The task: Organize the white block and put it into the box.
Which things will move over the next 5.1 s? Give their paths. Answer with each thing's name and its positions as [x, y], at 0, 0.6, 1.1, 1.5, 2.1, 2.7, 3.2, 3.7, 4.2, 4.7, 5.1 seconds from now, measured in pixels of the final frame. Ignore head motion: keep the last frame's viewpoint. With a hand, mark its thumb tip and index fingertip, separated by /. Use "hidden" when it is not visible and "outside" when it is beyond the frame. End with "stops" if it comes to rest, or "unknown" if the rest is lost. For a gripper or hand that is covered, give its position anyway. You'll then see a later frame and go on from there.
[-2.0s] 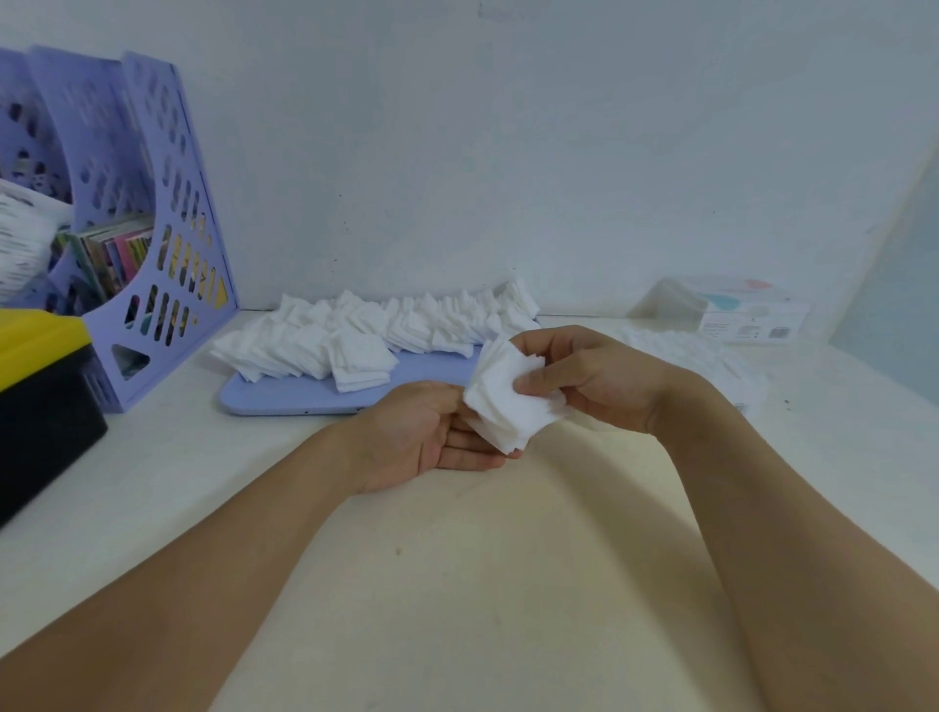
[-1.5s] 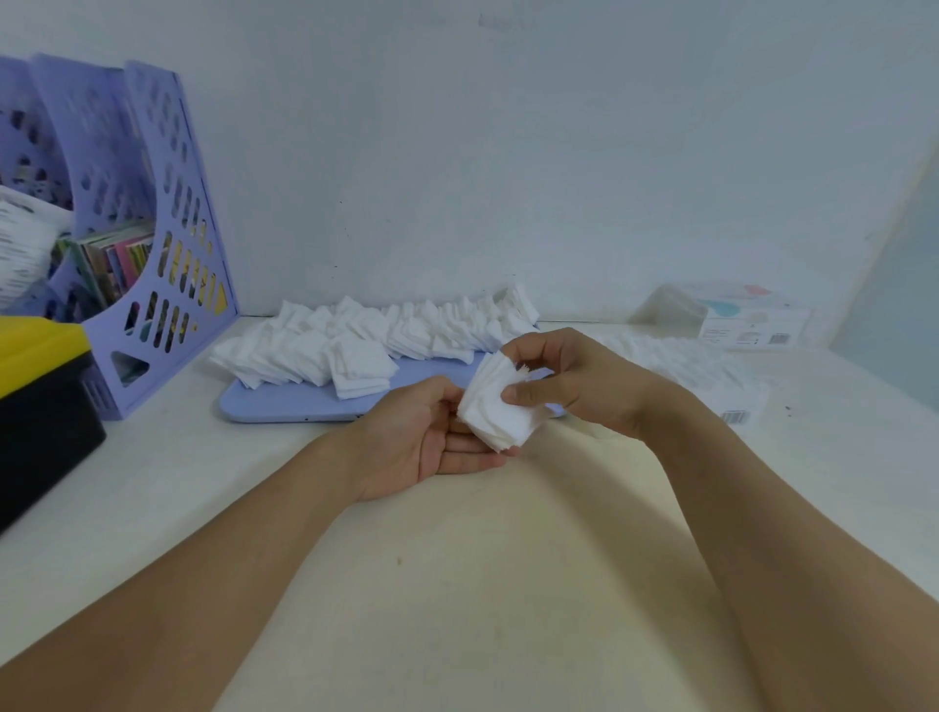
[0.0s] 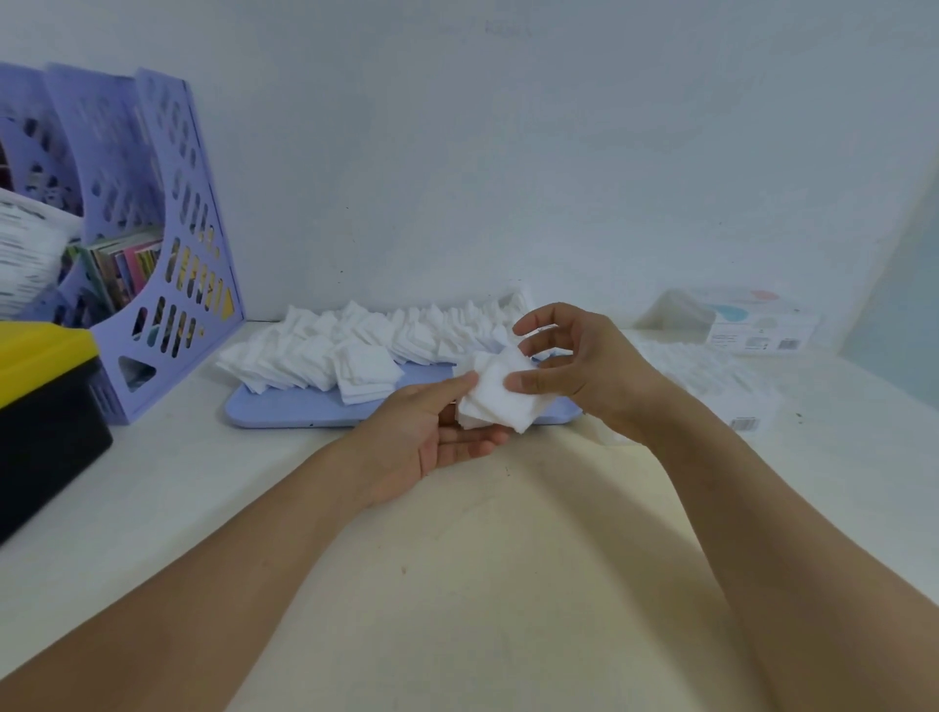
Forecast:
stack of white cotton pads: [499, 391] [497, 391] [483, 391] [472, 385] [481, 385] [458, 372] [460, 389] [466, 387] [457, 412] [457, 402] [455, 392]
left hand: [477, 376]/[496, 394] [477, 387]/[499, 392] [476, 391]/[496, 395] [488, 381]/[506, 387] [482, 362]/[512, 372] [439, 338]/[498, 354] [474, 352]/[506, 363] [462, 351]/[500, 363] [476, 355]/[507, 375] [477, 352]/[506, 364] [450, 334]/[499, 356]
right hand: [510, 388]/[518, 340] [499, 377]/[488, 351] [508, 377]/[503, 335] [511, 309]/[507, 302] [503, 308]/[477, 322] [413, 422]/[444, 305] [422, 445]/[446, 317] [424, 415]/[442, 320] [408, 460]/[436, 318] [481, 381]/[452, 352] [469, 363]/[449, 346]

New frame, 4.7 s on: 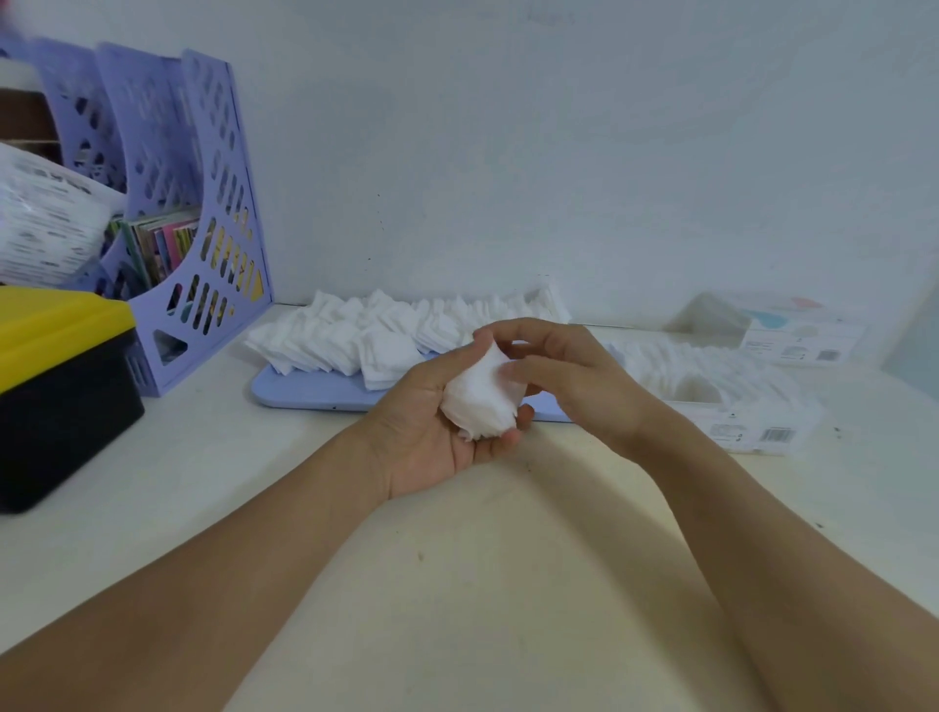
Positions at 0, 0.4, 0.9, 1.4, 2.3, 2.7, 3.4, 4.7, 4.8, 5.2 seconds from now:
stack of white cotton pads: [481, 393] [480, 384] [486, 380] [496, 381] [483, 383] [509, 374] [688, 378] [655, 363] [652, 367] [644, 367]
left hand: [506, 343]/[533, 357] [479, 324]/[527, 349] [485, 335]/[525, 361] [484, 333]/[534, 368] [494, 393]/[524, 362] [493, 352]/[511, 346] [668, 433]/[657, 408] [667, 430]/[655, 378] [670, 430]/[657, 394] [667, 436]/[656, 394]
right hand: [507, 374]/[479, 343] [495, 355]/[476, 336] [514, 328]/[503, 322] [524, 329]/[508, 334] [486, 361]/[478, 346] [504, 333]/[508, 300] [682, 373]/[699, 343] [641, 376]/[643, 348] [648, 379]/[653, 349] [638, 378]/[636, 333]

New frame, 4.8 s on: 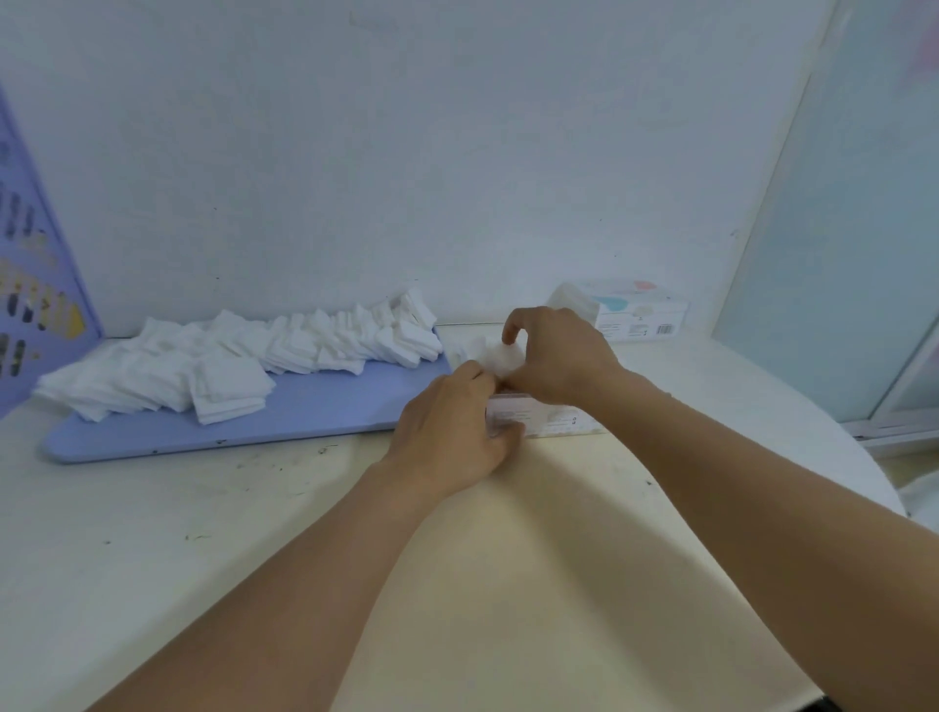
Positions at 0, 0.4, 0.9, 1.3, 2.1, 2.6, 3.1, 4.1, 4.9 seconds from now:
small stack of white cotton pads: [230, 389] [230, 389] [230, 389] [252, 389] [296, 388] [386, 383] [404, 353] [439, 351] [414, 365]
loose bunch of white cotton pads: [120, 383] [120, 383] [130, 382] [137, 381] [192, 400] [290, 397] [253, 402] stops
left hand: [523, 420]/[511, 386] [520, 426]/[509, 387] [151, 344]/[105, 310] [122, 356]/[28, 365] [223, 412]/[191, 380] [299, 418]/[270, 356] [391, 327]/[415, 340] [403, 357]/[417, 353] [432, 357]/[457, 346]
right hand: [503, 373]/[506, 344] [496, 373]/[494, 330] [233, 397]/[271, 373] [176, 415]/[245, 366] [294, 408]/[319, 402] [406, 390]/[392, 371] [405, 360]/[403, 315] [449, 334]/[442, 331] [401, 302]/[403, 299]

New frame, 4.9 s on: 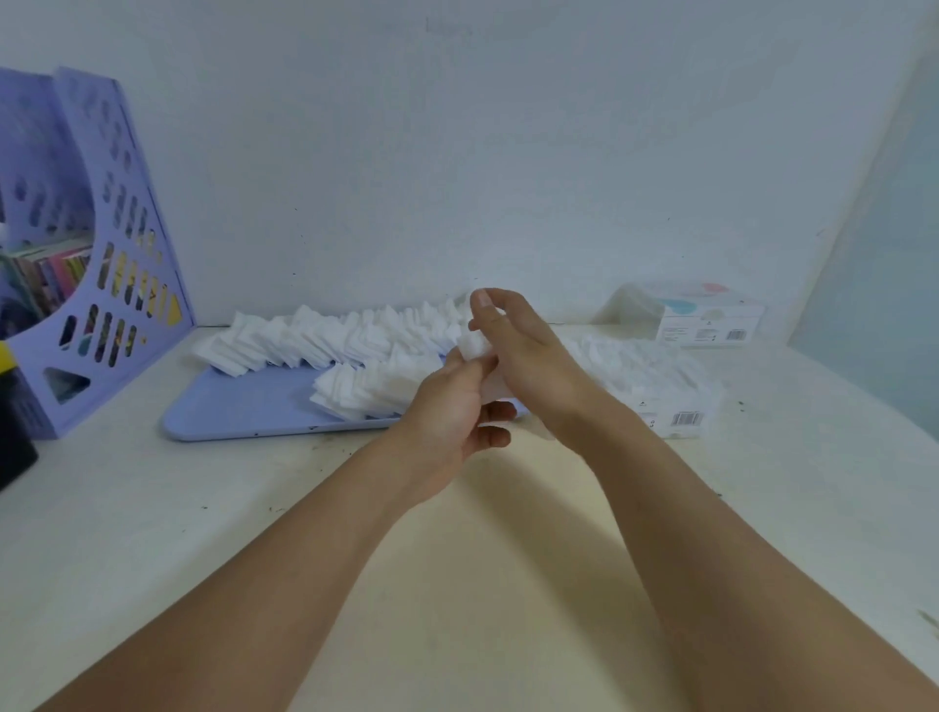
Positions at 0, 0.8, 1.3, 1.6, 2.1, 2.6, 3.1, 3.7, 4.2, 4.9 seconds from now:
loose bunch of white cotton pads: [370, 386] [370, 386] [370, 386] [370, 386] [386, 380] [420, 355] [432, 361] [435, 340] [452, 337] [464, 351]
left hand: [498, 353]/[523, 343] [560, 447]/[579, 378] [562, 447]/[581, 385] [487, 353]/[485, 312] [376, 357]/[362, 369] [397, 340]/[387, 304] [425, 397]/[424, 319] [437, 350]/[403, 295] [452, 349]/[430, 325] [424, 382]/[430, 330]
right hand: [472, 298]/[471, 296] [569, 384]/[594, 378] [572, 383]/[609, 329] [532, 341]/[548, 283] [376, 405]/[403, 390] [429, 372]/[445, 370] [448, 383]/[444, 327] [434, 356]/[446, 325] [453, 325]/[451, 307] [463, 363]/[461, 331]

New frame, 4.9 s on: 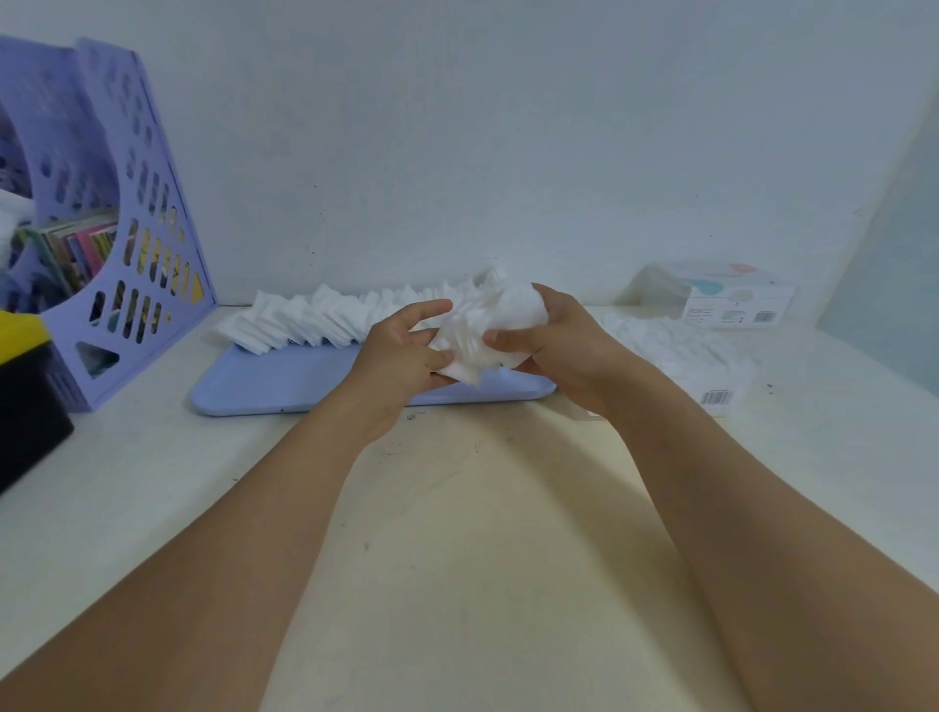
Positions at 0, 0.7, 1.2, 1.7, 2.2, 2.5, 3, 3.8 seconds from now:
thin stack of white cotton pads: hidden [447, 341] [422, 323] [430, 331] [474, 328] [481, 326] [486, 328] [481, 319]
loose bunch of white cotton pads: [491, 327] [516, 303] [469, 347] [475, 348] [509, 363] stops
left hand: [447, 361]/[453, 308] [424, 357]/[434, 314] [399, 337]/[385, 302] [408, 335]/[404, 304] [464, 313]/[479, 306] [471, 310]/[490, 309] [454, 305]/[484, 319] [466, 317]/[483, 316]
right hand: [488, 342]/[486, 309] [505, 306]/[510, 284] [470, 338]/[502, 335] [510, 359]/[502, 333] [485, 309]/[492, 284] [499, 303]/[495, 287] [508, 300]/[504, 295] [515, 299]/[507, 304]

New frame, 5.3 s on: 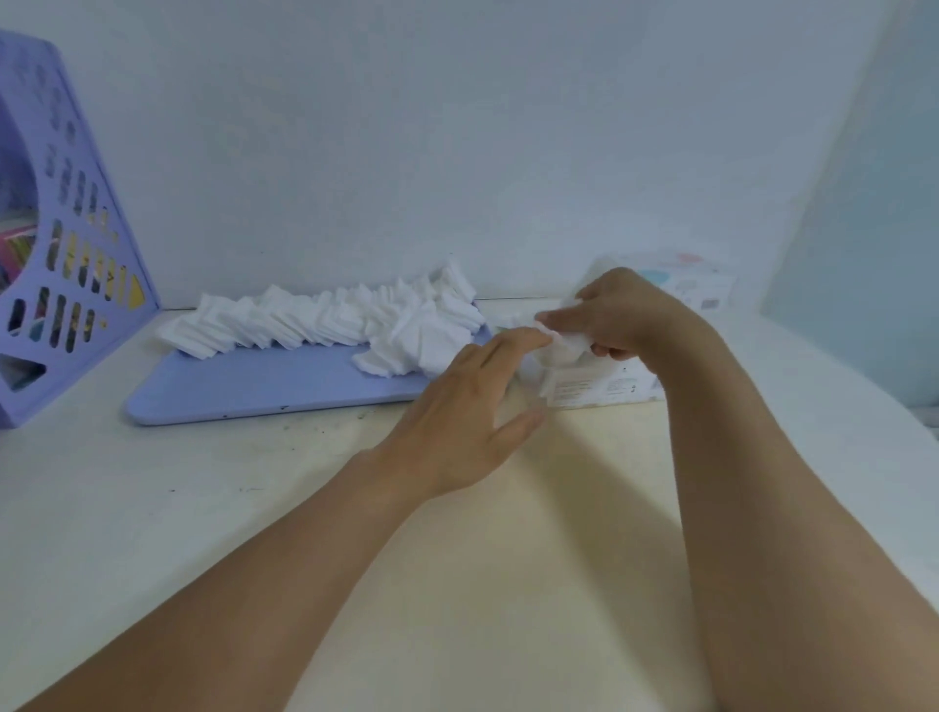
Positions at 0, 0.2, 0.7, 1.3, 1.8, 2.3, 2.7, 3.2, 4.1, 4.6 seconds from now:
thin stack of white cotton pads: [569, 342] [550, 333] [557, 336] hidden hidden hidden hidden hidden hidden hidden
loose bunch of white cotton pads: [414, 344] [414, 344] [414, 344] [414, 344] [414, 344] [376, 339] [382, 320] [411, 310] [384, 318] [401, 288]
left hand: [543, 413]/[551, 338] [537, 423]/[558, 346] [524, 417]/[554, 350] [525, 405]/[564, 362] [527, 391]/[558, 347] [386, 339]/[366, 321] [413, 332]/[401, 295] [401, 286]/[428, 296] [375, 297]/[397, 302] [338, 295]/[362, 303]
right hand: [540, 322]/[574, 331] [548, 341]/[567, 346] [558, 347]/[558, 349] [578, 348]/[580, 351] [565, 362]/[591, 349] [429, 358]/[406, 314] [430, 362]/[432, 301] [415, 336]/[409, 315] [410, 347]/[406, 277] [429, 312]/[429, 284]

